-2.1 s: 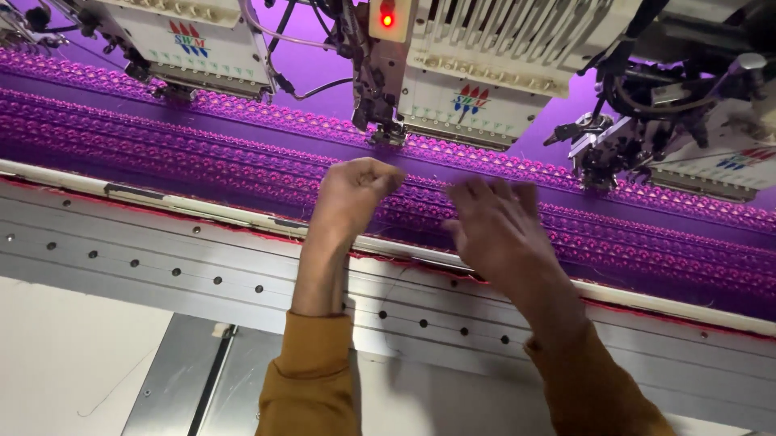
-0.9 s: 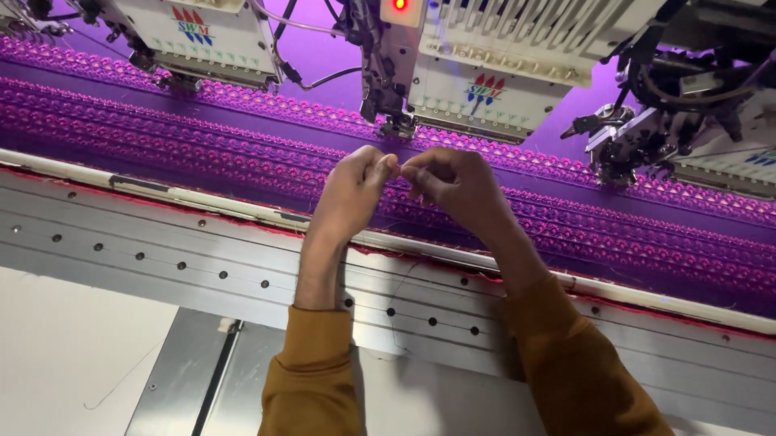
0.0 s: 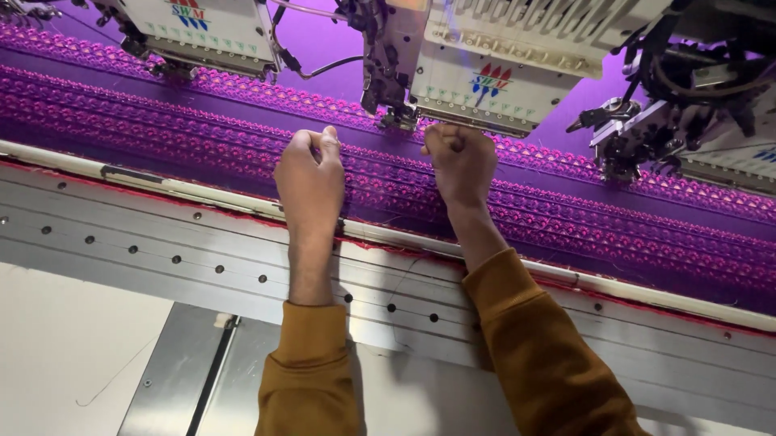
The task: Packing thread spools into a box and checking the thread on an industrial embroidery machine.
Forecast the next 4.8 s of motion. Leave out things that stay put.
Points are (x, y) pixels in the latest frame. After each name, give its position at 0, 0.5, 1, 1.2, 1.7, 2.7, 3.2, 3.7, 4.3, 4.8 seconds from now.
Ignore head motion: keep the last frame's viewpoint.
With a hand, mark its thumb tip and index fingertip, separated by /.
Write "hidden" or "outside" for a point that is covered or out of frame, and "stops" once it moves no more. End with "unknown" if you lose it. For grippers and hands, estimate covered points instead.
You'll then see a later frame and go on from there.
left hand: (329, 134)/(333, 153) (333, 136)/(336, 155) (336, 135)/(341, 154) (336, 136)/(341, 151) (405, 121)/(413, 111) (407, 119)/(413, 109) (409, 118)/(417, 107) (410, 118)/(417, 107) (409, 116)/(416, 105) (403, 127)/(410, 116)

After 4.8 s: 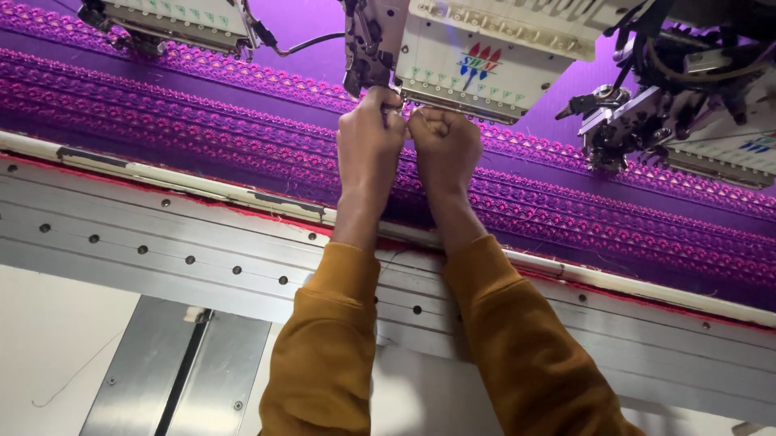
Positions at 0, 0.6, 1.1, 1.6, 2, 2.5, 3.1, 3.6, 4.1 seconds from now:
left hand: (392, 115)/(399, 104) (391, 119)/(403, 98) (400, 107)/(403, 101) (391, 106)/(397, 98) (398, 106)/(401, 101) (364, 106)/(366, 100) (238, 126)/(245, 114) (313, 213)/(324, 202) (331, 222)/(338, 209)
right hand: (414, 118)/(416, 112) (413, 121)/(414, 117) (412, 115)/(415, 128) (415, 117)/(414, 129) (415, 119)/(412, 127) (419, 124)/(410, 107) (416, 132)/(403, 116) (417, 132)/(400, 111) (423, 138)/(412, 115)

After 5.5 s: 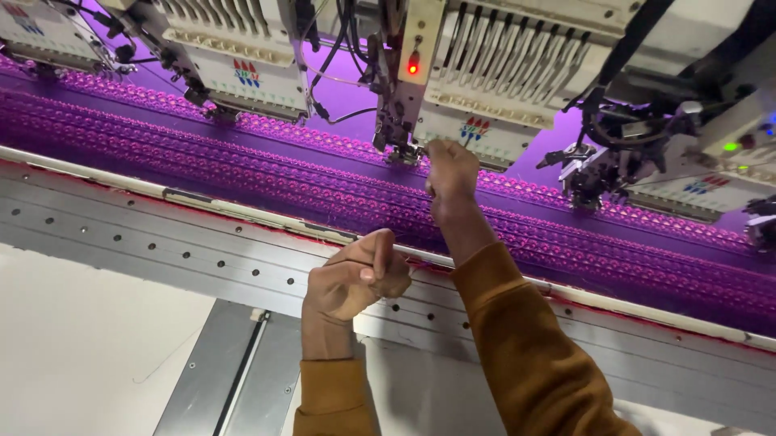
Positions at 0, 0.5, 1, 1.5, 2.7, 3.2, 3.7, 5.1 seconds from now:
left hand: (370, 282)/(376, 274) (418, 293)/(401, 304) outside unknown
right hand: (432, 147)/(426, 150) (469, 300)/(494, 260) outside unknown

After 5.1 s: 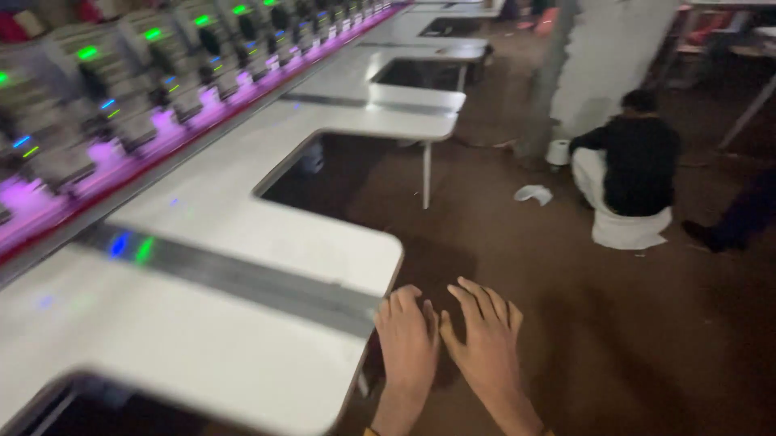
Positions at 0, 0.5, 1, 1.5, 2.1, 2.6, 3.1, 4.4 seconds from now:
left hand: (426, 304)/(422, 300) (485, 181)/(486, 172) (492, 95)/(491, 85) (503, 57)/(501, 54) (497, 32)/(495, 31) (493, 28)/(491, 24) (498, 24)/(495, 23) outside
right hand: (448, 315)/(452, 291) (495, 169)/(501, 153) (496, 89)/(501, 77) (509, 52)/(512, 45) (501, 30)/(503, 25) (497, 20)/(498, 19) (501, 20)/(502, 17) outside

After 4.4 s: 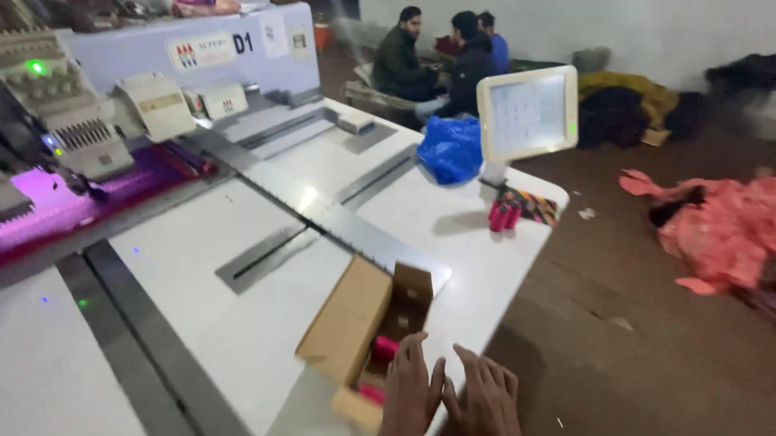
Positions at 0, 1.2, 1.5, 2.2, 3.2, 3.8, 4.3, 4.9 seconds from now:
open cardboard box: (370, 339) (367, 355) (396, 370) (453, 272) (490, 236) stops
pink thread spool: (510, 218) (510, 218) (510, 218) (530, 215) (544, 228) (538, 227) (531, 233) (533, 221)
left hand: (441, 360)/(426, 337) (428, 315)/(420, 320) (447, 328)/(448, 337) (508, 251)/(501, 256) (556, 240)/(535, 232) (553, 237)/(530, 233) (534, 227)/(529, 228) (546, 229)/(523, 229)
right hand: (447, 382)/(456, 348) (489, 265)/(478, 253) (509, 242)/(499, 232) (530, 215)/(526, 214) (550, 232)/(519, 223) (543, 233)/(513, 224) (535, 243)/(510, 232) (540, 222)/(507, 218)

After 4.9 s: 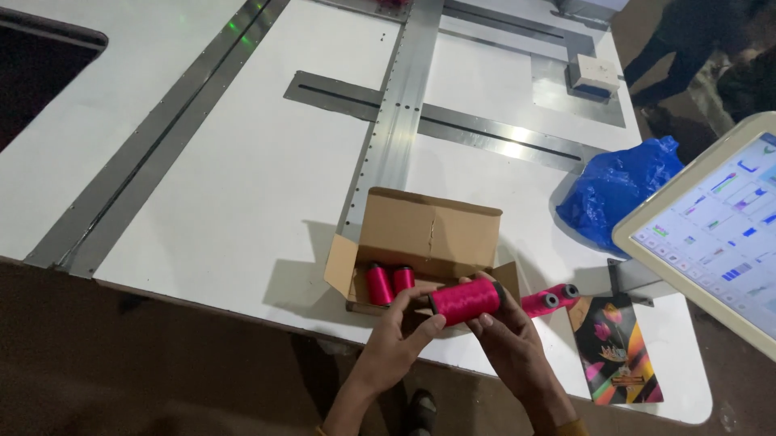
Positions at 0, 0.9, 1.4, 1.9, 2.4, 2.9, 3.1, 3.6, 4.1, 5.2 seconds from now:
pink thread spool: (466, 300) (469, 304) (470, 308) (470, 310) (478, 316) (472, 321) (468, 328) (487, 297) (479, 299) (469, 301)
left hand: (442, 317)/(442, 292) (444, 330)/(439, 281) (446, 328)/(441, 285) (434, 316)/(434, 300) (408, 298)/(407, 305) (403, 279)/(413, 288) (389, 269)/(395, 277) (440, 328)/(440, 358) (430, 290)/(437, 304) (444, 272)/(442, 268)
right hand: (480, 318)/(474, 273) (471, 327)/(478, 278) (467, 327)/(473, 288) (464, 334)/(472, 297) (476, 339)/(488, 304) (469, 343)/(479, 308) (466, 349)/(473, 313) (480, 319)/(495, 281) (471, 319)/(483, 283) (461, 320)/(469, 282)

